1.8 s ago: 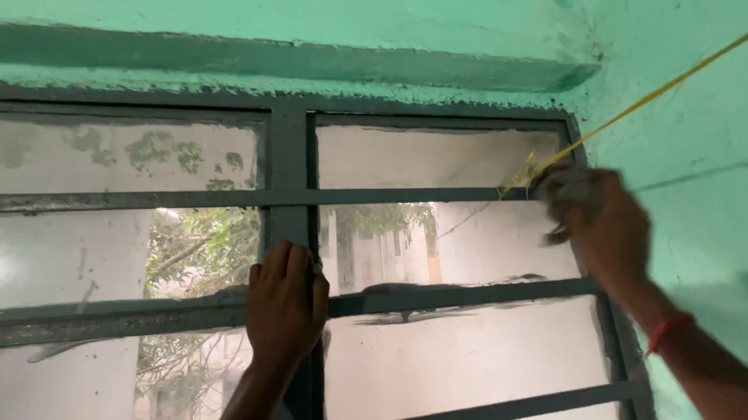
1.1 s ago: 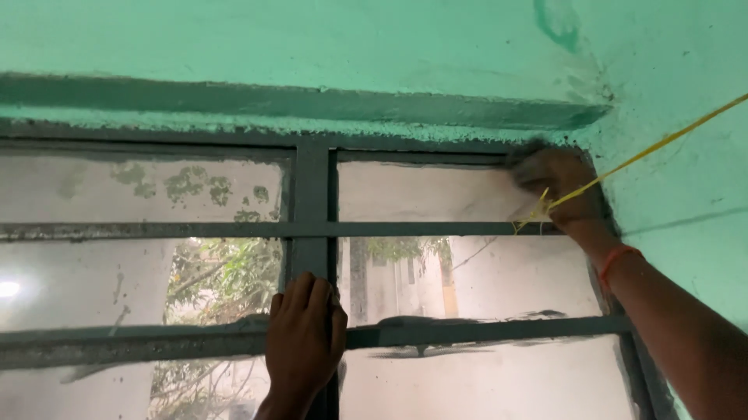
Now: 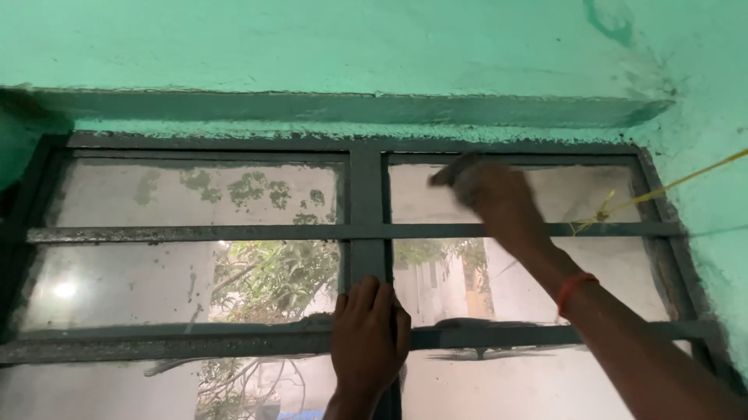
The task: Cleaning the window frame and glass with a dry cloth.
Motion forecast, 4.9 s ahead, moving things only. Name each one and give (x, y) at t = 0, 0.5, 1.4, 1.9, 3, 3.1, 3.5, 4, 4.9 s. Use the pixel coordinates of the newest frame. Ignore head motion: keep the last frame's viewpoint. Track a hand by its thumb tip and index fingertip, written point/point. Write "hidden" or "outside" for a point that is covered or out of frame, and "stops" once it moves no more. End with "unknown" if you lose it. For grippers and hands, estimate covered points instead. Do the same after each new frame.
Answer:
grey cleaning cloth: (463, 178) (392, 187) (335, 320) (273, 261) (289, 163) (330, 184) (281, 174) (232, 195) (211, 204)
left hand: (397, 310)/(390, 307) (401, 314)/(391, 300) (363, 366)/(313, 304) (282, 274)/(256, 229) (293, 175)/(282, 134) (319, 203)/(338, 166) (269, 177)/(281, 159) (218, 200)/(228, 182) (200, 219)/(214, 197)
right hand: (467, 196)/(462, 192) (401, 208)/(393, 163) (339, 327)/(347, 294) (327, 241)/(335, 221) (341, 241)/(344, 228) (340, 242)/(342, 228) (350, 244)/(351, 229) (328, 261)/(337, 234) (189, 268)/(233, 211)

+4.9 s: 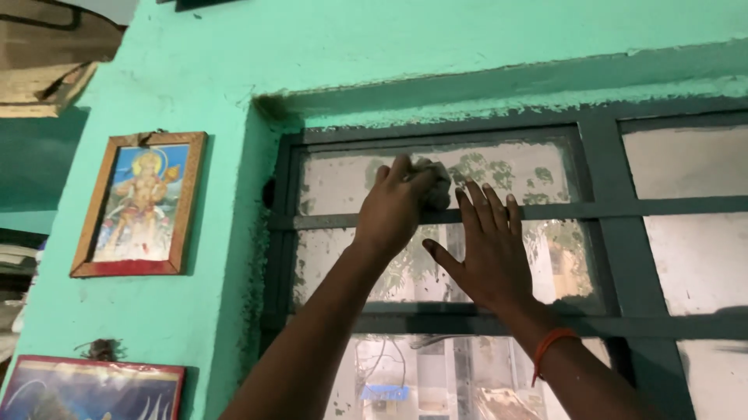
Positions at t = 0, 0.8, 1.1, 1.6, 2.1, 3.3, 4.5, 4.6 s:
grey cleaning cloth: (431, 184) (308, 177) (316, 179) (320, 176) (312, 164) (329, 163) (328, 190) (316, 186)
left hand: (419, 199)/(436, 177) (300, 184)/(312, 163) (313, 185)/(327, 159) (314, 180)/(321, 158) (304, 183)/(301, 153) (322, 185)/(329, 165) (319, 200)/(326, 178) (315, 203)/(323, 184)
right hand: (428, 243)/(463, 189) (422, 246)/(453, 202) (421, 249)/(453, 204) (422, 251)/(454, 205) (423, 246)/(456, 201) (429, 249)/(459, 205) stops

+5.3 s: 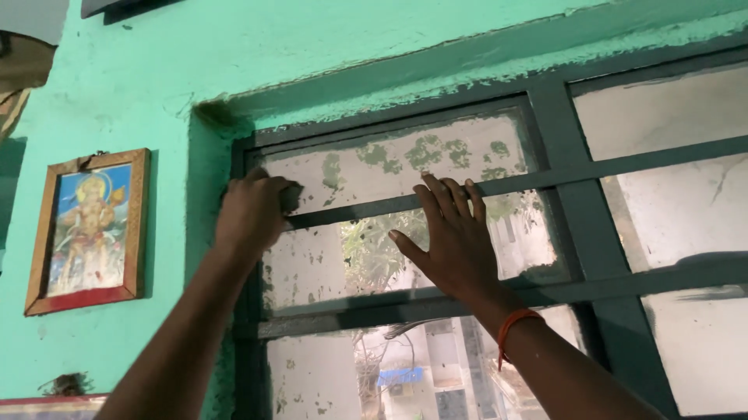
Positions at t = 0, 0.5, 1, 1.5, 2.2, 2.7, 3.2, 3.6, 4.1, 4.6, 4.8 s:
grey cleaning cloth: (288, 198) (357, 189) (373, 188) (373, 186) (402, 184) (381, 177) (416, 158) (425, 164) (425, 168) (451, 153) (492, 120)
left hand: (283, 204)/(290, 185) (354, 196)/(357, 179) (368, 201)/(378, 184) (366, 193)/(378, 181) (384, 202)/(391, 155) (380, 200)/(371, 148) (345, 234)/(338, 191) (350, 241)/(335, 192) (345, 248)/(333, 202) (337, 245)/(331, 203) (337, 244)/(331, 203)
right hand: (395, 234)/(420, 188) (399, 237)/(423, 187) (401, 256)/(420, 191) (402, 254)/(421, 192) (402, 250)/(431, 185) (373, 218)/(383, 150) (412, 174)/(412, 141) (428, 178)/(429, 142) (435, 181)/(432, 150) (465, 163)/(471, 129) (485, 136)/(498, 105)

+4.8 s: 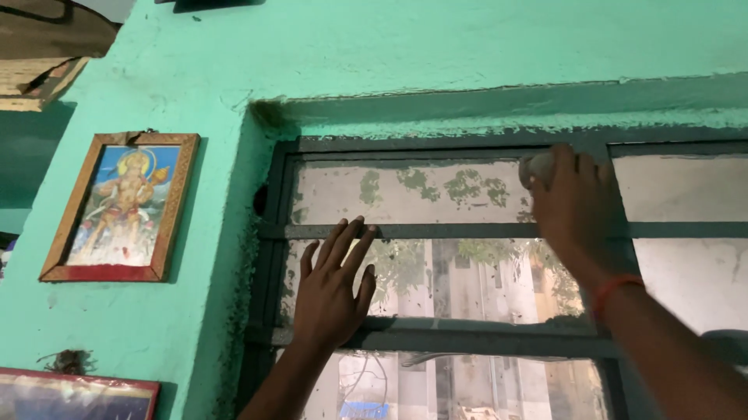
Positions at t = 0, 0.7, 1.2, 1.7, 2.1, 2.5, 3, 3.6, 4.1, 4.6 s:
grey cleaning cloth: (535, 170) (416, 159) (307, 176) (348, 212) (411, 208) (473, 204) (561, 185) (560, 201) (381, 203) (428, 207)
left hand: (371, 268)/(371, 226) (354, 268)/(354, 230) (334, 263)/(320, 233) (317, 265)/(296, 237) (326, 266)/(314, 242) (327, 262)/(318, 241) (340, 270)/(333, 238) (346, 272)/(341, 243) stops
right hand: (525, 184)/(543, 157) (416, 160)/(440, 136) (310, 193)/(309, 147) (359, 230)/(348, 197) (416, 226)/(411, 195) (483, 225)/(474, 192) (567, 199)/(577, 163) (560, 221)/(579, 200) (373, 222)/(386, 196) (428, 227)/(427, 193)

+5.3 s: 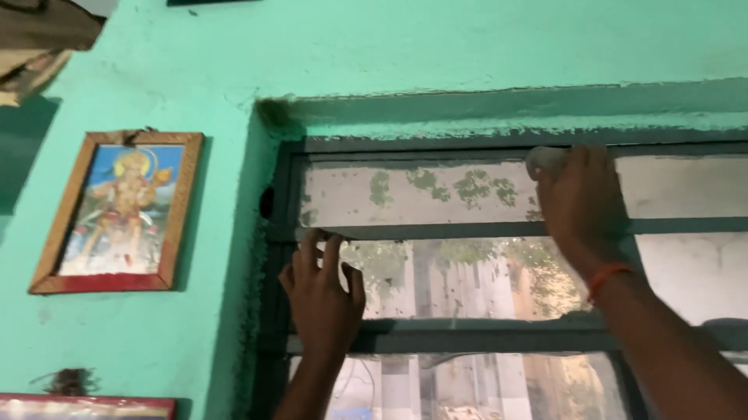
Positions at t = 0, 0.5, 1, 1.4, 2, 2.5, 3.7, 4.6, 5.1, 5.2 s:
grey cleaning cloth: (545, 162) (288, 170) (498, 165) (571, 214) (455, 198) (300, 201) (463, 224) (492, 332) (566, 344) (579, 349)
left hand: (349, 269)/(339, 238) (352, 269)/(327, 237) (343, 278)/(335, 259) (353, 280)/(342, 259) (348, 272)/(336, 250) (333, 270)/(324, 261) (339, 289)/(330, 251) (343, 329)/(338, 284) (334, 386)/(321, 335) (333, 389)/(320, 339)
right hand: (551, 167)/(569, 161) (283, 181)/(297, 164) (506, 175)/(522, 164) (590, 231)/(584, 204) (463, 215)/(453, 184) (309, 219)/(289, 184) (468, 242)/(466, 221) (507, 364)/(513, 331) (594, 388)/(578, 326) (590, 392)/(571, 338)

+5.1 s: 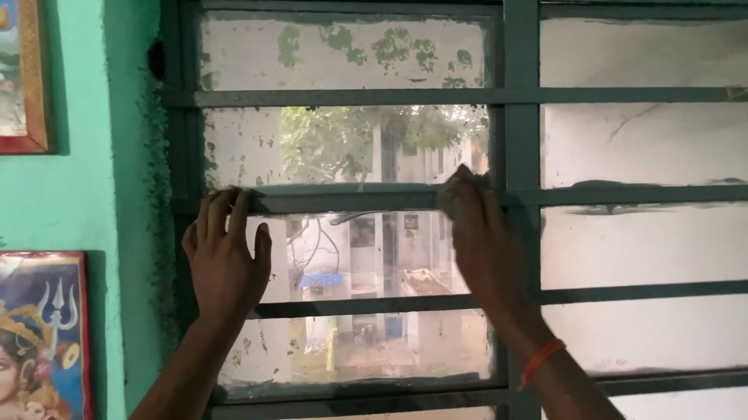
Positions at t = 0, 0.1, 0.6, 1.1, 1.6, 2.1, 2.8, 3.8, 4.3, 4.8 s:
grey cleaning cloth: (459, 192) (466, 196) (521, 197) (199, 194) (198, 277) (468, 288) (334, 310) (455, 214) (413, 228) (285, 243)
left hand: (263, 230)/(246, 190) (262, 232)/(245, 193) (260, 241)/(247, 195) (199, 266)/(176, 205) (215, 330)/(182, 289) (221, 354)/(211, 306) (257, 352)/(248, 298) (256, 344)/(249, 291) (246, 234)/(238, 192) (165, 243)/(165, 211)
right hand: (472, 224)/(471, 178) (467, 227)/(462, 188) (514, 212)/(528, 186) (199, 225)/(180, 199) (208, 300)/(194, 274) (456, 292)/(467, 273) (313, 338)/(303, 309) (443, 226)/(462, 199) (403, 239)/(424, 214) (265, 259)/(276, 224)

